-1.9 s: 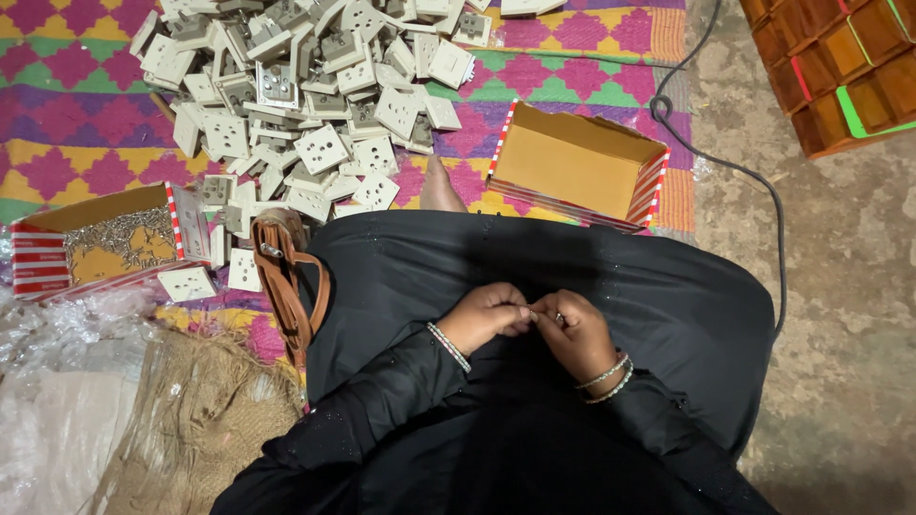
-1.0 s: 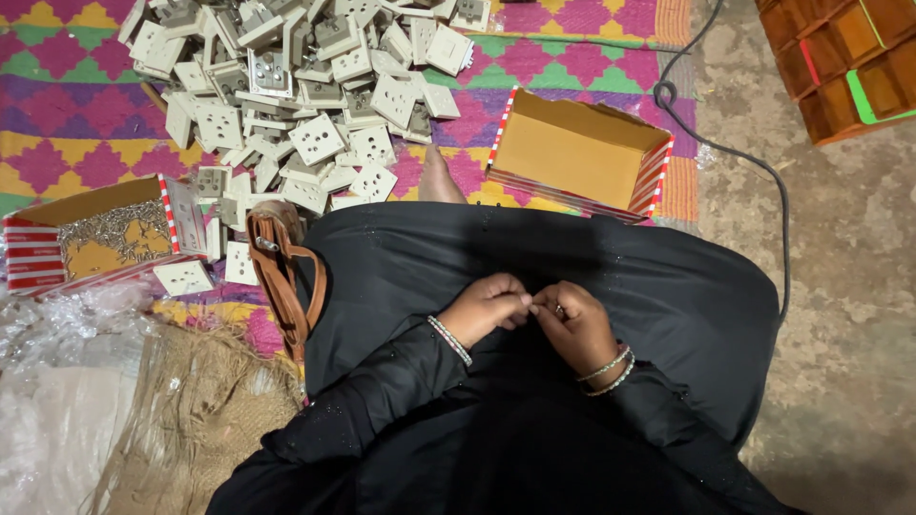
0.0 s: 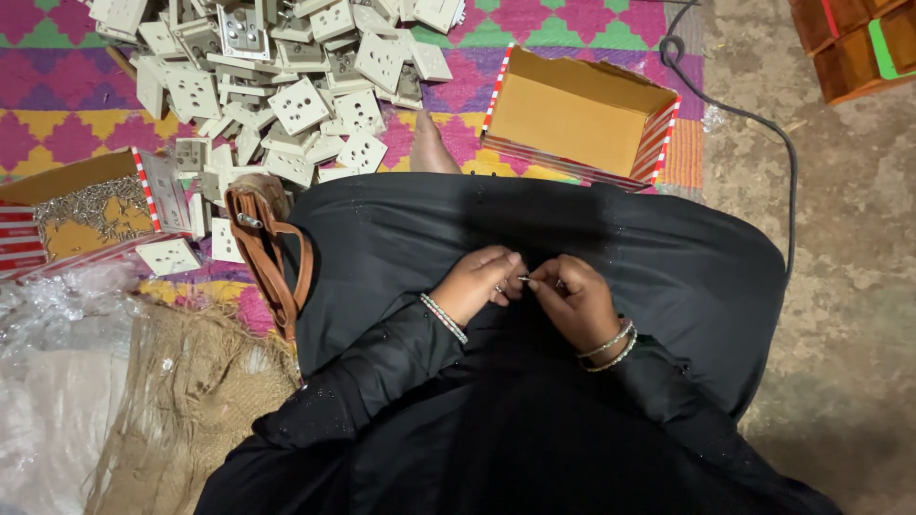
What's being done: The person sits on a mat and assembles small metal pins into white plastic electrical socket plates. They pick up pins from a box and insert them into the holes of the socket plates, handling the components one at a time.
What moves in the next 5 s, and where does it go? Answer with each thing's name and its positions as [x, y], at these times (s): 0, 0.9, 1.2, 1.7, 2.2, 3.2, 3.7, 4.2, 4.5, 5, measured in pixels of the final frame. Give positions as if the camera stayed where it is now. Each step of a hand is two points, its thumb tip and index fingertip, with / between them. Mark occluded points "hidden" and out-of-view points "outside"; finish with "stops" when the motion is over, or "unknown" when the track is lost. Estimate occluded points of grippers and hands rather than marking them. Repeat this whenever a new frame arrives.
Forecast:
bunch of small silver metal parts: hidden hidden hidden [506, 282] [507, 283] [499, 299] [497, 301] [492, 294] [496, 292] [503, 290]
left hand: [514, 260]/[520, 277] [516, 269]/[526, 280] [514, 268]/[521, 286] [502, 246]/[526, 250] [502, 244]/[530, 249] [517, 274]/[519, 286] [518, 274]/[518, 288] [508, 262]/[505, 285] [516, 270]/[514, 292] [500, 248]/[522, 259]
right hand: [533, 283]/[539, 278] [538, 279]/[543, 278] [539, 280]/[544, 279] [545, 276]/[546, 271] [515, 300]/[519, 290] [529, 285]/[532, 279] [530, 286]/[533, 280] [532, 285]/[535, 272] [527, 288]/[530, 283] [524, 292]/[524, 283]

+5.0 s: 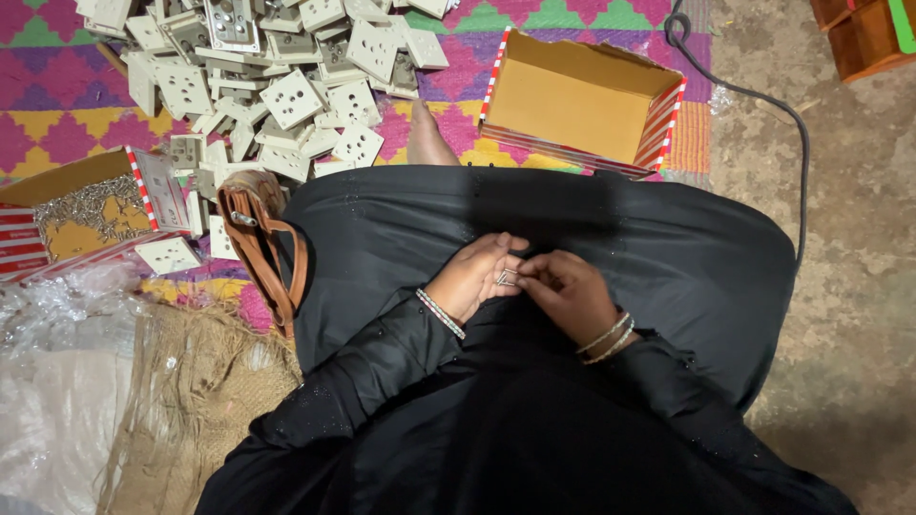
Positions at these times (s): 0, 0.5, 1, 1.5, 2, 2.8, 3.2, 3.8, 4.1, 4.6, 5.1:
left hand: [502, 236]/[525, 246] [514, 253]/[531, 245] [502, 237]/[530, 236] [514, 251]/[536, 247] [523, 266]/[523, 268] [525, 272]/[524, 279] [519, 264]/[522, 276] [520, 263]/[520, 275] [519, 262]/[519, 276] [520, 259]/[519, 276] [499, 237]/[530, 240]
right hand: [527, 280]/[527, 270] [522, 285]/[528, 280] [558, 272]/[551, 263] [523, 286]/[520, 279] [533, 274]/[532, 270] [534, 276]/[536, 268] [534, 277]/[537, 272] [534, 277]/[539, 271] [534, 276]/[539, 271] [538, 274]/[543, 268] [524, 292]/[524, 280]

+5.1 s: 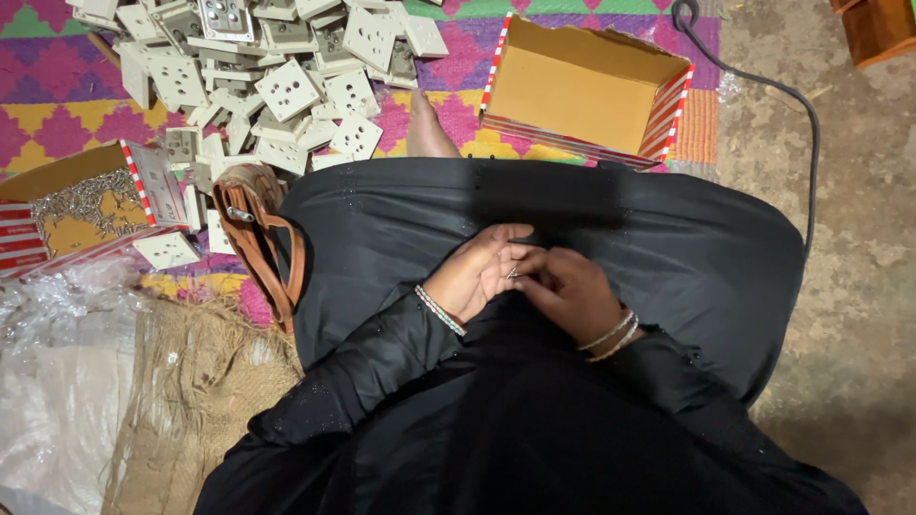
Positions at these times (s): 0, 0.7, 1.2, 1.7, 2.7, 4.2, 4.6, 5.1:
left hand: [499, 228]/[531, 230] [520, 256]/[531, 264] [517, 261]/[521, 265] [515, 261]/[520, 267] [515, 254]/[519, 264] [507, 250]/[516, 265] [508, 251]/[515, 265] [493, 229]/[521, 230]
right hand: [525, 283]/[525, 272] [534, 265]/[532, 256] [528, 273]/[535, 268] [530, 272]/[529, 264] [528, 267]/[532, 260] [533, 263]/[537, 260] [532, 266]/[539, 263] [559, 254]/[555, 245]

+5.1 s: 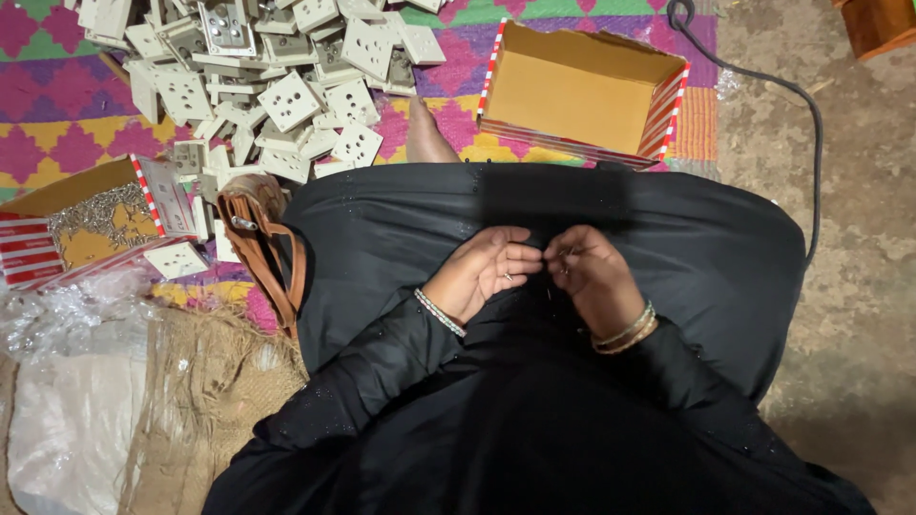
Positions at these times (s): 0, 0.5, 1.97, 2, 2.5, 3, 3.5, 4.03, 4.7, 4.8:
bunch of thin metal pins: [563, 257] hidden hidden hidden hidden hidden hidden hidden [556, 282] [557, 280]
left hand: [499, 233]/[528, 235] [508, 248]/[533, 247] [516, 268]/[522, 276] [516, 268]/[523, 276] [519, 270]/[524, 276] [519, 270]/[525, 279] [519, 269]/[524, 278] [520, 270]/[526, 280] [514, 258]/[521, 278] [514, 258]/[522, 276]
right hand: [565, 258]/[561, 248] [531, 280]/[532, 275] [533, 279]/[532, 273] [533, 278]/[532, 273] [534, 279]/[534, 273] [534, 280]/[534, 274] [534, 280]/[536, 275] stops

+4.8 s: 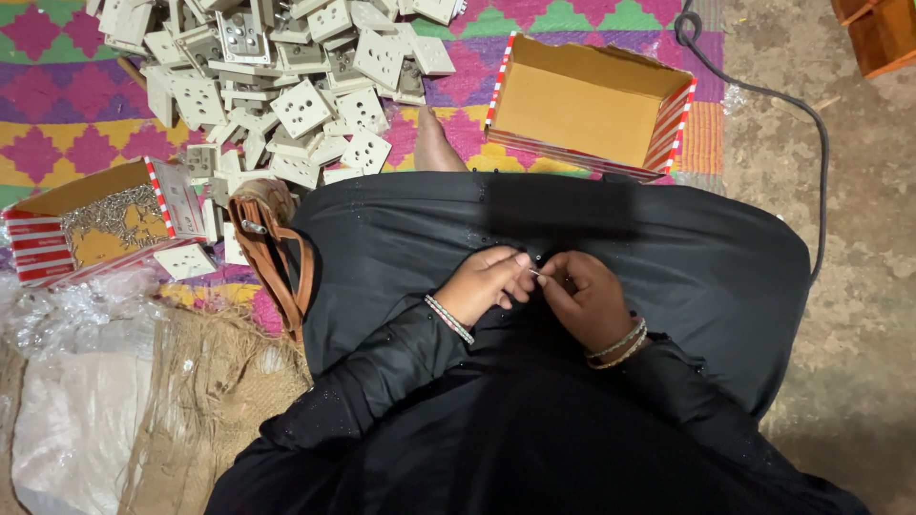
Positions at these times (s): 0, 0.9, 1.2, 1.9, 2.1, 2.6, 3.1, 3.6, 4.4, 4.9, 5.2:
white plastic socket plate: [379, 59] [379, 59] [379, 59] [379, 59] [379, 59] [383, 58] [389, 33] [396, 18] [390, 11] [385, 18] [383, 57]
left hand: [520, 258]/[529, 277] [525, 266]/[527, 279] [526, 268]/[526, 283] [527, 222]/[513, 245] [511, 116]/[498, 135] [369, 78]/[354, 82] [365, 47]/[364, 38] [373, 36]/[371, 25] [365, 34]/[364, 23] [363, 43]/[362, 35] [365, 71]/[366, 66]

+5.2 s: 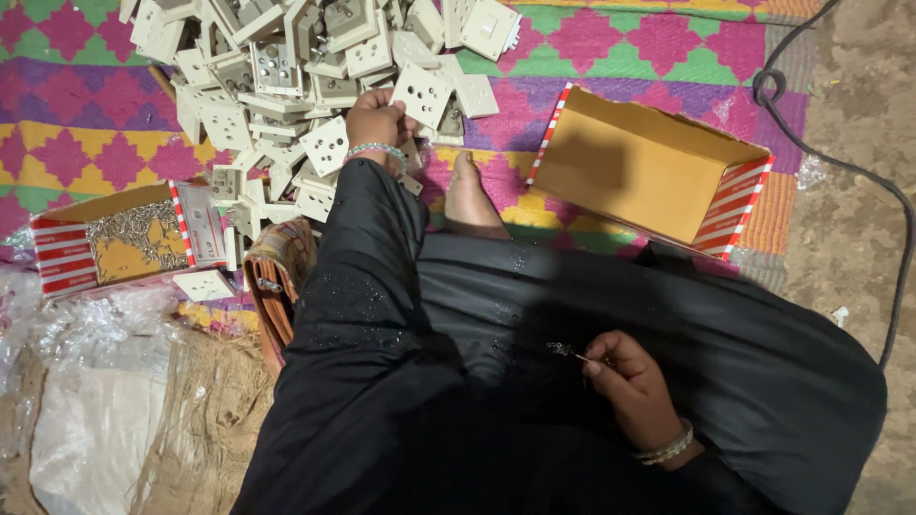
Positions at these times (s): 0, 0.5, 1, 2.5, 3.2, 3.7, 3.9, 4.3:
bunch of thin metal pins: [604, 363] [623, 334] [632, 338] [634, 343] [634, 344] [630, 346] stops
bunch of small silver metal parts: [558, 348] [558, 348] [558, 348] hidden [549, 335] [545, 330] hidden hidden
left hand: [400, 102]/[401, 95] [403, 86]/[389, 76] [566, 351]/[573, 348] [546, 324]/[554, 320] [551, 338]/[545, 328] [547, 331]/[542, 329] [534, 322]/[538, 322] [537, 336]/[529, 328]
right hand: [589, 366]/[589, 359] [634, 336]/[623, 329] [670, 327]/[638, 311] [666, 334]/[638, 312] [665, 334]/[637, 313] stops

